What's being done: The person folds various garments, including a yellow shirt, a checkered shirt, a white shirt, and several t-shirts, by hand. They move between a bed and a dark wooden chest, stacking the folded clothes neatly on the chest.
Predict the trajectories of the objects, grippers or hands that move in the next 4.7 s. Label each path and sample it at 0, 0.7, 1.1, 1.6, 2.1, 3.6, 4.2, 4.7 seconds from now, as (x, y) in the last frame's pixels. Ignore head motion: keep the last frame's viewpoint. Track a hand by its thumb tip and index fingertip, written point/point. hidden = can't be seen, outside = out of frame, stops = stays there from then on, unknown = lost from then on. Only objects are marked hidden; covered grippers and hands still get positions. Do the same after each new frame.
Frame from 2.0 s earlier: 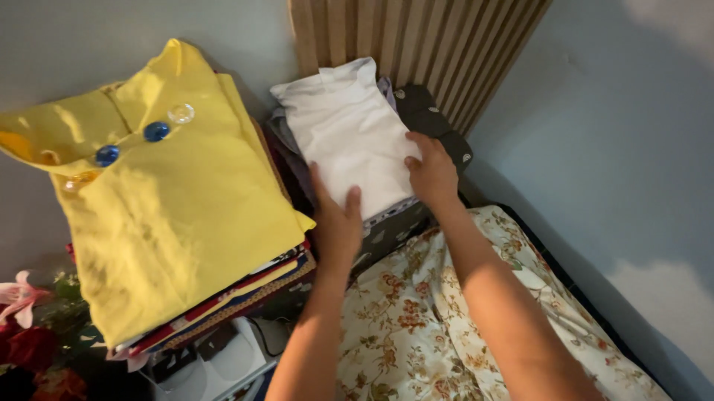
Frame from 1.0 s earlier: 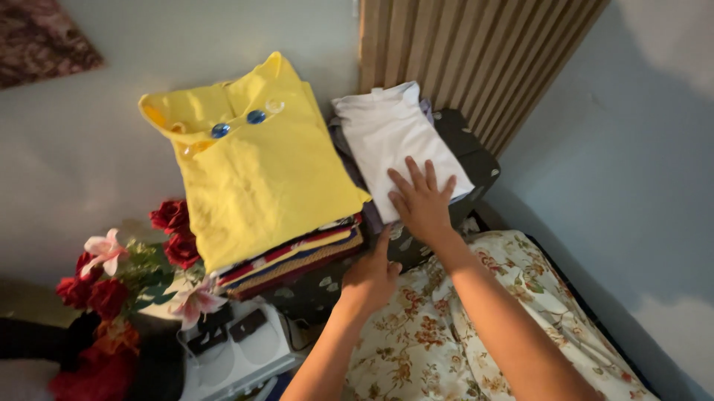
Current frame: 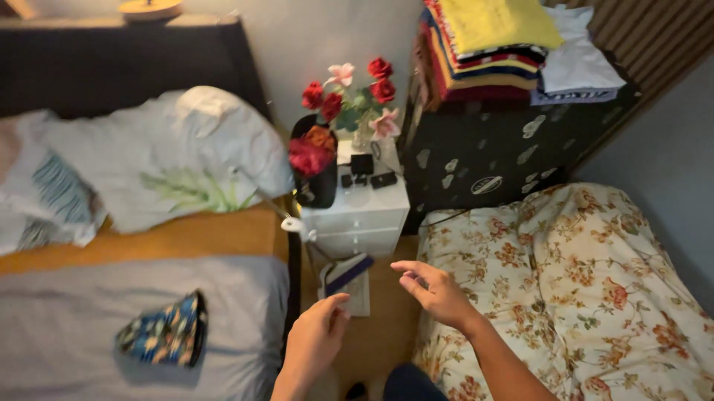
left hand: (346, 315)/(346, 297) outside outside outside outside outside outside outside
right hand: (404, 279)/(396, 264) outside outside outside outside outside outside outside

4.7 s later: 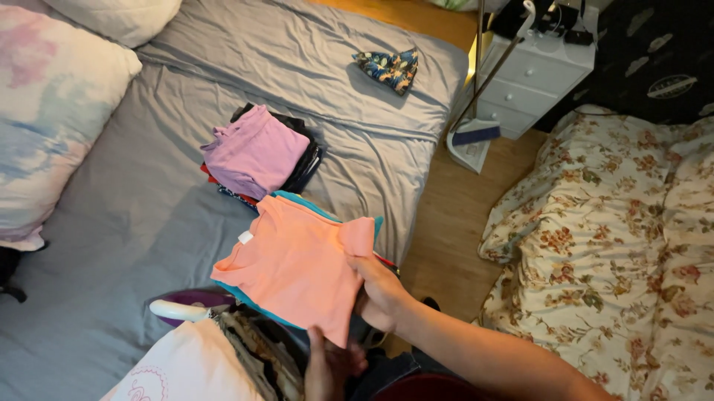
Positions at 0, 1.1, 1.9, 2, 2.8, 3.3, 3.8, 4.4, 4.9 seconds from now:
folded peach and teal shirts: (301, 265) (525, 190) (603, 82) (597, 70) outside outside outside outside outside
left hand: (315, 331)/(349, 331) (475, 197)/(480, 188) (582, 85)/(589, 87) (578, 72)/(587, 73) outside outside outside outside outside
right hand: (347, 257)/(331, 251) (622, 238)/(540, 220) (644, 114)/(595, 109) (635, 105)/(592, 102) outside outside outside outside outside

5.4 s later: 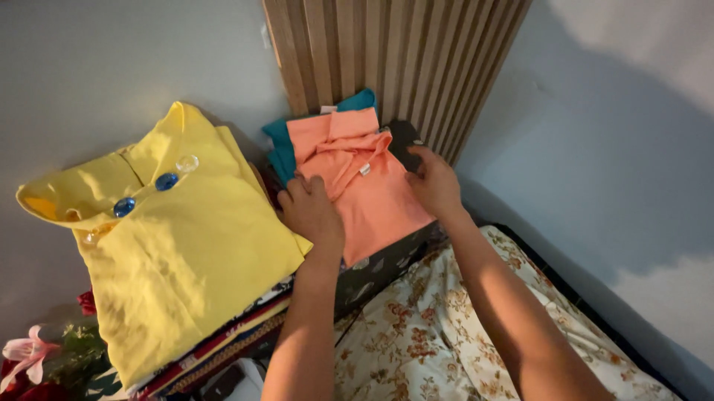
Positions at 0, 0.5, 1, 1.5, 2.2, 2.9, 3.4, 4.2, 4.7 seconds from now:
folded peach and teal shirts: (355, 178) (348, 180) (339, 178) (350, 176) stops
left hand: (326, 197)/(311, 170) (299, 135)/(276, 123) (296, 141)/(289, 152) (332, 186)/(297, 168) (351, 266)/(348, 252) (367, 224)/(357, 210) (390, 260)/(384, 214) (394, 259)/(373, 199) (381, 332)/(354, 295)
right hand: (406, 175)/(413, 149) (362, 124)/(366, 120) (347, 119)/(358, 107) (362, 185)/(356, 170) (339, 190)/(333, 170) (342, 149)/(336, 138) (314, 174)/(316, 148) (372, 192)/(359, 177) (349, 243)/(343, 217)

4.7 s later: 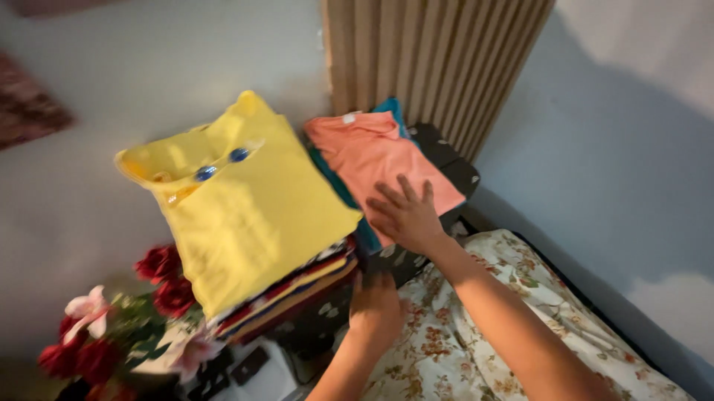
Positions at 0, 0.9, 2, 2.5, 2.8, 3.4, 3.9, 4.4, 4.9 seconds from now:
left hand: (408, 301)/(383, 269) outside outside unknown
right hand: (377, 223)/(371, 200) outside outside outside outside outside outside unknown

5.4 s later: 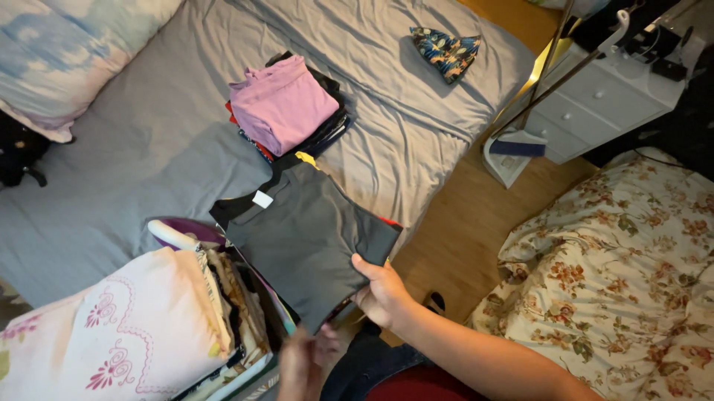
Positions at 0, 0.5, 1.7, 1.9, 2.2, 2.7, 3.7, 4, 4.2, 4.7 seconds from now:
folded dark gray and red shirts: (309, 243) (365, 254) (663, 207) outside outside outside outside outside outside outside
left hand: (304, 324)/(318, 321) (353, 282)/(376, 279) (586, 169)/(592, 162) (634, 123)/(630, 115) (701, 42)/(709, 57) outside outside outside outside outside
right hand: (357, 255)/(355, 243) (447, 276)/(430, 267) (698, 265)/(648, 246) outside/(704, 208) outside outside outside outside outside outside

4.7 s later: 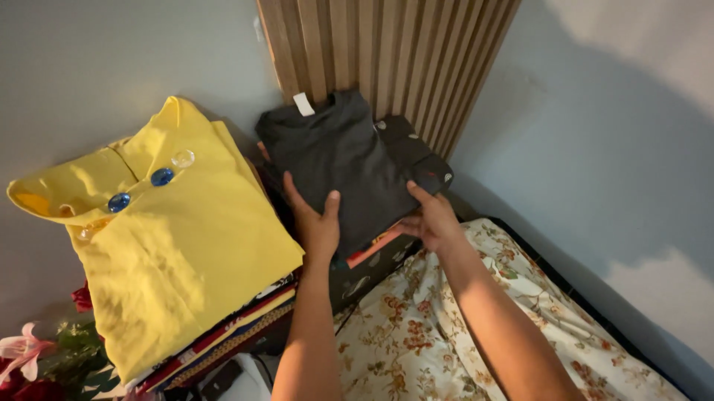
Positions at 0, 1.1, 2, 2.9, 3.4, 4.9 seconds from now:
left hand: (334, 192)/(287, 172) (382, 228)/(372, 180) (362, 143)/(350, 136) (334, 108)/(314, 79) (372, 179)/(365, 160) outside
right hand: (410, 184)/(399, 189) (419, 181)/(422, 176) (364, 214)/(369, 183) (348, 215)/(347, 190) (359, 225)/(356, 184) outside

